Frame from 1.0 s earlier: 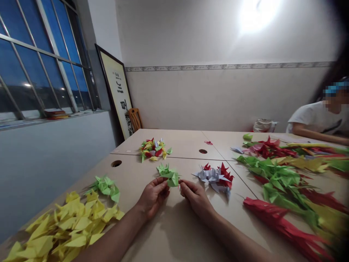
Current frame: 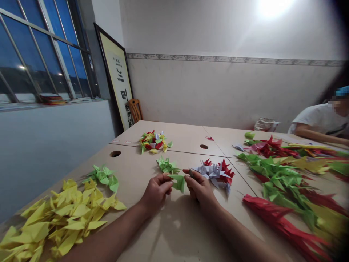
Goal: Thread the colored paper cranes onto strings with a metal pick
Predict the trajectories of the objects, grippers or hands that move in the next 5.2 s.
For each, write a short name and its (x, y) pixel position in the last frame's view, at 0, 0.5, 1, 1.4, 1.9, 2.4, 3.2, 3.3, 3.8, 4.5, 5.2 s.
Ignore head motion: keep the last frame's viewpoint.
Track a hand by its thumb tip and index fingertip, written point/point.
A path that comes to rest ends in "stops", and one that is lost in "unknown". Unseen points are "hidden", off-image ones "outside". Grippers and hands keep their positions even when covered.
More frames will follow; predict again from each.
metal pick with dark handle: (190, 174) (191, 176) (193, 173) (171, 191) (175, 188) (184, 188) (185, 195) (187, 196) (183, 181) (178, 182) (180, 177)
green paper crane: (179, 182) (179, 185) (173, 180) (168, 177) (171, 180) (159, 167) hidden hidden hidden hidden hidden
green paper crane: hidden hidden hidden hidden hidden hidden (110, 187) (112, 187) (170, 173) (171, 179) (171, 177)
left hand: (174, 182)/(174, 181) (173, 177)/(169, 171) (168, 177)/(165, 170) (167, 180)/(165, 169) (171, 183)/(171, 173) (155, 168)/(153, 161) (117, 178)/(123, 173) (112, 184)/(120, 181) (169, 175)/(170, 171) (170, 179)/(171, 175) (172, 179)/(173, 178)
right hand: (185, 175)/(183, 172) (183, 176)/(181, 178) (188, 172)/(182, 173) (170, 189)/(165, 194) (172, 187)/(172, 197) (181, 176)/(177, 183) (180, 180)/(179, 188) (180, 181)/(179, 187) (184, 176)/(179, 177) (177, 184)/(174, 189) (181, 177)/(177, 176)

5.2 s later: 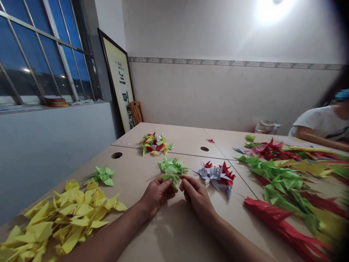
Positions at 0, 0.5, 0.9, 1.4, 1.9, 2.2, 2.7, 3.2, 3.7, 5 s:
metal pick with dark handle: (182, 179) (179, 183) (179, 186) (183, 178) (183, 183) (182, 182) (182, 181) (180, 180) (179, 181) (179, 184)
green paper crane: (172, 178) (171, 176) (172, 179) (155, 168) (164, 169) hidden hidden hidden hidden hidden
green paper crane: hidden hidden hidden hidden hidden hidden (131, 168) (169, 172) (171, 175) (175, 183)
left hand: (173, 180)/(174, 180) (170, 177)/(173, 180) (173, 181)/(174, 180) (157, 170)/(154, 174) (160, 168)/(156, 161) (112, 175)/(115, 170) (133, 169)/(134, 170) (169, 173)/(166, 173) (173, 177)/(172, 178) (176, 182)/(173, 181)
right hand: (182, 179)/(178, 178) (179, 184)/(174, 185) (179, 187)/(173, 189) (182, 181)/(178, 180) (183, 183)/(179, 180) (182, 183)/(178, 181) (182, 182)/(178, 181) (180, 183)/(176, 180) (180, 185)/(175, 181) (180, 186)/(175, 185)

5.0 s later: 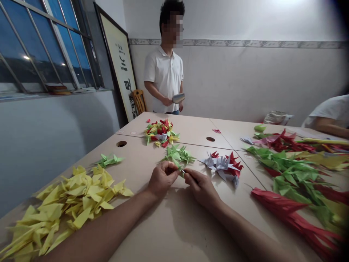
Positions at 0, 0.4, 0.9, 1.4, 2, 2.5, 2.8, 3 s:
metal pick with dark handle: (184, 172) (190, 166) (188, 166) (189, 169) (190, 167) (186, 169) stops
green paper crane: (181, 172) (163, 156) (169, 151) hidden hidden hidden hidden hidden
green paper crane: hidden hidden hidden hidden (164, 152) (177, 164) (179, 165) (176, 165)
left hand: (181, 171)/(178, 170) (157, 154)/(156, 154) (166, 156)/(166, 147) (124, 153)/(127, 149) (159, 151)/(159, 146) (177, 164)/(175, 161) (177, 165)/(175, 161) (174, 166)/(172, 159)
right hand: (185, 174)/(180, 174) (191, 166)/(186, 170) (190, 167)/(187, 170) (190, 169)/(186, 172) (190, 169)/(187, 175) (187, 171)/(185, 180) (187, 171)/(185, 179) (187, 172)/(183, 172)

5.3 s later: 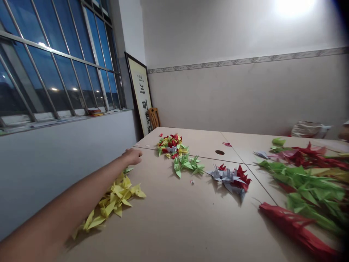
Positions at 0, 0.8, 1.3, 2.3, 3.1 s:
green paper crane: hidden (142, 155) (186, 184) (190, 191) (189, 183)
left hand: (142, 161)/(143, 158) (144, 156)/(146, 154) (188, 185)/(187, 181) (193, 189)/(195, 183) (190, 182)/(186, 181)

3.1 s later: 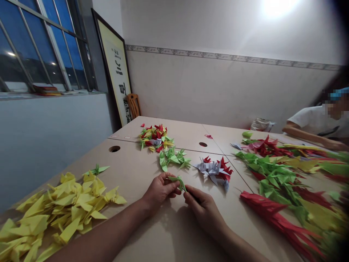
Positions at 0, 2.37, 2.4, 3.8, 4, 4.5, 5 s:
green paper crane: (98, 170) (98, 170) (98, 170) (179, 187) (180, 192) (174, 176) (179, 179)

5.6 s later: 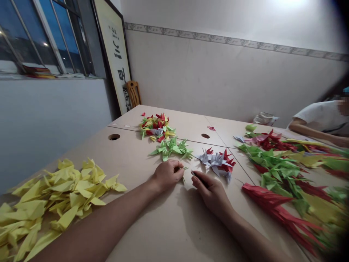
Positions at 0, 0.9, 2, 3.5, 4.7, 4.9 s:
metal pick with dark handle: (198, 179) (196, 181) (193, 184) (195, 177) (197, 180) (197, 181)
left hand: (184, 170)/(186, 170) (183, 171)/(186, 172) (96, 151)/(108, 147) (187, 170)/(187, 167) (186, 172)/(180, 166) (187, 172)/(181, 167)
right hand: (194, 178)/(190, 172) (191, 179)/(186, 176) (188, 185)/(185, 177) (192, 177)/(187, 181) (192, 178)/(188, 183) (192, 179)/(188, 185)

